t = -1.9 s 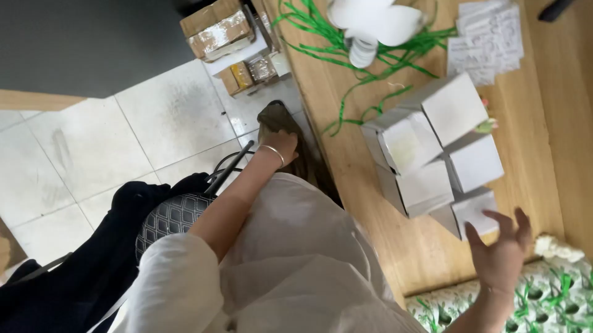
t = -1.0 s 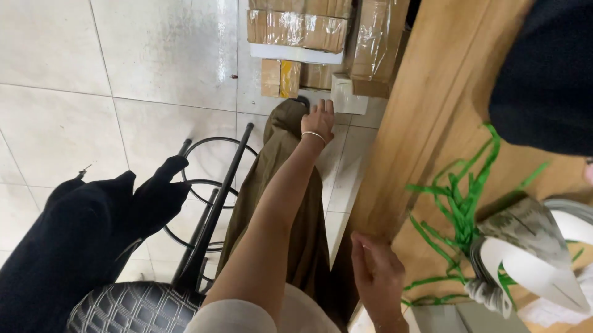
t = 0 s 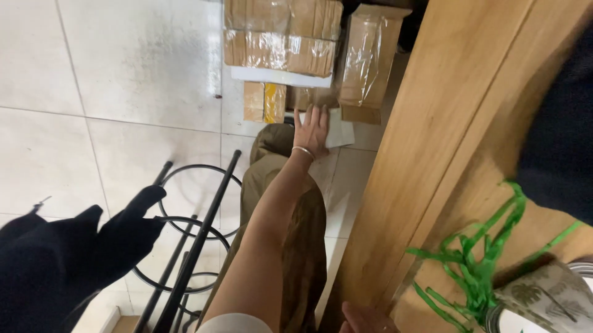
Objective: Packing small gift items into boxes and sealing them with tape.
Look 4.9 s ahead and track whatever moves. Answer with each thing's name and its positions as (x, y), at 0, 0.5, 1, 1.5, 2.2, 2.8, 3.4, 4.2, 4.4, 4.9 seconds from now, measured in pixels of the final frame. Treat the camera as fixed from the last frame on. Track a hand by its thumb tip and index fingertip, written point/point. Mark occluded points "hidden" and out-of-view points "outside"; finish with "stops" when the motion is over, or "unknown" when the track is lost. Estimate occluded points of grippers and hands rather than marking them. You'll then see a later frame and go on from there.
white box with yellowed tape and brown interior: (335, 130) (335, 261) hidden hidden outside outside outside hidden hidden hidden
left hand: (325, 150)/(323, 105) (321, 236)/(299, 181) outside unknown

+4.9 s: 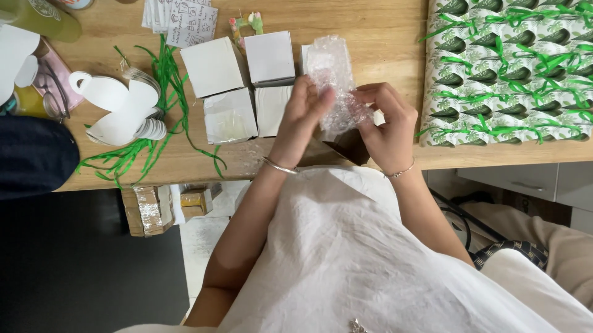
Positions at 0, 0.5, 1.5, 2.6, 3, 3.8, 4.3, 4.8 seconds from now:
bubble wrap pouch: (334, 85) (325, 119) (294, 94) (303, 61) (262, 48) (307, 73) (325, 90) (333, 59)
cream-white figurine: hidden hidden outside (348, 50) (303, 81) (302, 67) (294, 74) (319, 63)
left hand: (328, 94)/(327, 81) (303, 121)/(295, 101) (275, 86)/(273, 72) (288, 79)/(284, 36) (286, 100)/(286, 36) (301, 148)/(310, 116) (304, 97)/(291, 61) (333, 88)/(320, 53)
right hand: (354, 111)/(351, 99) (357, 116)/(362, 95) outside (360, 41)/(374, 10) (305, 83)/(308, 60) (295, 83)/(293, 61) (318, 78)/(315, 56) (307, 108)/(335, 17)

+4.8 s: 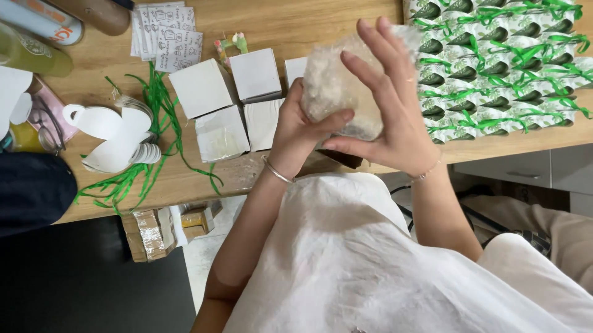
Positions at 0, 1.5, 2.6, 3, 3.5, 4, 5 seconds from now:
white box with yellowed tape and brown interior: (345, 159) (369, 124) (358, 131) (358, 130) (357, 130) (352, 124) (333, 118)
bubble wrap pouch: (347, 88) (354, 131) (350, 132) (350, 132) hidden hidden hidden
cream-white figurine: (326, 85) (358, 135) hidden hidden hidden hidden hidden
left hand: (347, 114)/(330, 80) (334, 141)/(341, 119) (327, 138)/(324, 129) (347, 147)/(338, 138) (342, 151)/(334, 132) (301, 163)/(299, 153) (303, 312)/(300, 302)
right hand: (326, 138)/(353, 55) (346, 145)/(365, 127) (367, 125)/(370, 104) (364, 134)/(383, 117) (395, 136)/(401, 126) (340, 153)/(335, 130) (344, 148)/(333, 119)

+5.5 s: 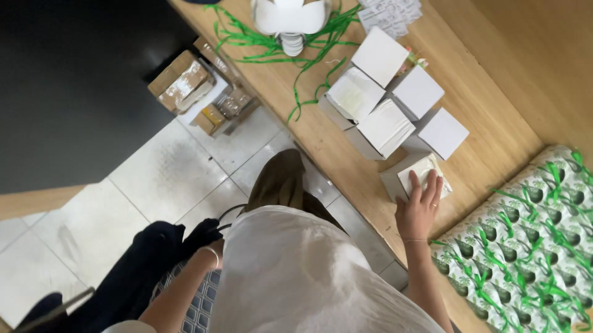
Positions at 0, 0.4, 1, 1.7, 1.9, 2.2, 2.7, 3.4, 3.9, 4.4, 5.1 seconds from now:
white box with yellowed tape and brown interior: (415, 180) (409, 270) stops
small brown box with yellow tape: (210, 119) (210, 119) (210, 119) (210, 119) (188, 199) (180, 206) (172, 224) (241, 168) (301, 222) (349, 243) (325, 236)
left hand: (232, 262)/(232, 248) (212, 221)/(203, 212) (136, 219)/(129, 214) (163, 205)/(147, 205) (168, 204)/(152, 203) (160, 209)/(151, 212) (117, 225)/(120, 229) (110, 243)/(98, 129) (212, 314)/(214, 237) (331, 300)/(331, 251) (303, 279)/(317, 255)
right hand: (399, 200)/(413, 174) (322, 191)/(324, 173) (168, 207)/(167, 197) (181, 196)/(193, 182) (171, 193)/(181, 181) (161, 196)/(171, 187) (121, 224)/(139, 183) (136, 240)/(130, 156) outside/(285, 289) (368, 308)/(376, 296) (362, 279)/(373, 266)

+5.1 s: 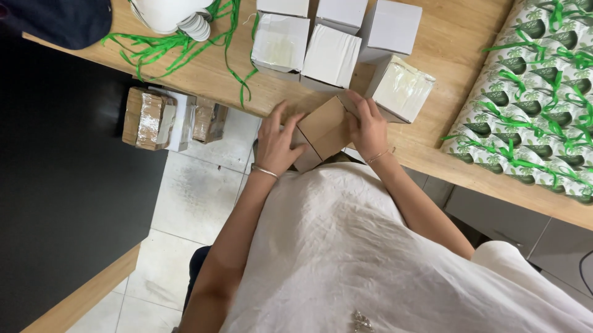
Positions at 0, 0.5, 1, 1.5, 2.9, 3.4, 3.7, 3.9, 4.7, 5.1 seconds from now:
small brown box with yellow tape: (323, 132) (336, 134) (330, 117) (335, 130) (326, 136) (309, 122) (307, 115) (321, 117) (332, 123) (335, 124)
colorful floral ornament: outside outside outside outside outside outside outside outside (330, 120) (326, 127)
left hand: (305, 147)/(300, 115) (322, 126)/(315, 105) (308, 119)/(307, 96) (318, 147)/(314, 92) (308, 149)/(314, 95) (304, 112)/(295, 96) (299, 98)/(293, 87) (308, 100)/(308, 94) (317, 98)/(313, 96) (320, 95)/(311, 97)
right hand: (351, 116)/(348, 93) (354, 113)/(346, 90) (340, 143)/(314, 130) (367, 154)/(359, 145) outside (326, 5)/outside outside outside (336, 141)/(337, 94) (341, 134)/(329, 105)

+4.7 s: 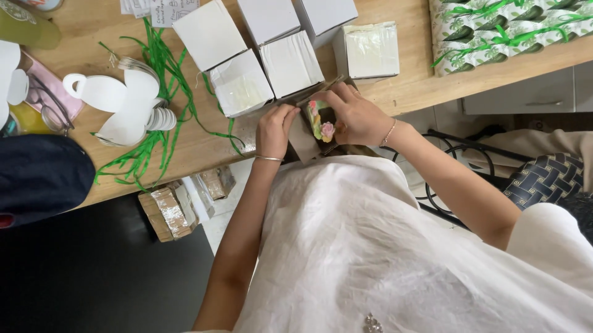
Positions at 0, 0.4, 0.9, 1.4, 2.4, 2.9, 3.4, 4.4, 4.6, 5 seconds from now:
small brown box with yellow tape: (324, 125) (328, 122) (326, 120) (328, 119) (330, 117) (336, 118) (336, 111) (323, 100) stops
larger plain white box: (209, 34) (209, 34) (209, 34) (209, 34) (209, 34) (209, 34) (209, 34) (209, 34) outside outside
plain white box: (270, 19) (270, 19) (270, 19) (270, 19) (270, 19) (270, 19) (270, 19) (270, 19) outside outside
plain white box: (327, 15) (327, 15) (327, 15) (327, 15) (327, 15) (327, 15) (327, 15) (327, 15) outside outside
white box with tape patch: (241, 83) (241, 83) (241, 83) (241, 83) (241, 83) (241, 83) (241, 83) (241, 83) (230, 54) (222, 25)
white box with wrinkled lid: (291, 64) (291, 64) (291, 64) (291, 64) (291, 64) (291, 64) (291, 64) (291, 64) (271, 34) (260, 8)
left hand: (297, 110)/(292, 110) (298, 106)/(291, 111) (307, 114)/(292, 108) (317, 118)/(295, 104) (326, 136)/(321, 107) (325, 129)/(297, 98) (326, 135)/(325, 116) (242, 103)/(173, 48) (241, 94)/(176, 21) (220, 63)/outside
right hand: (337, 139)/(313, 98) (338, 126)/(311, 107) (327, 130)/(309, 107) (343, 116)/(325, 90) (343, 147)/(342, 108) (361, 157)/(354, 134) (347, 116)/(361, 93) (303, 83)/(289, 22) (285, 79)/(248, 12) (265, 55)/outside

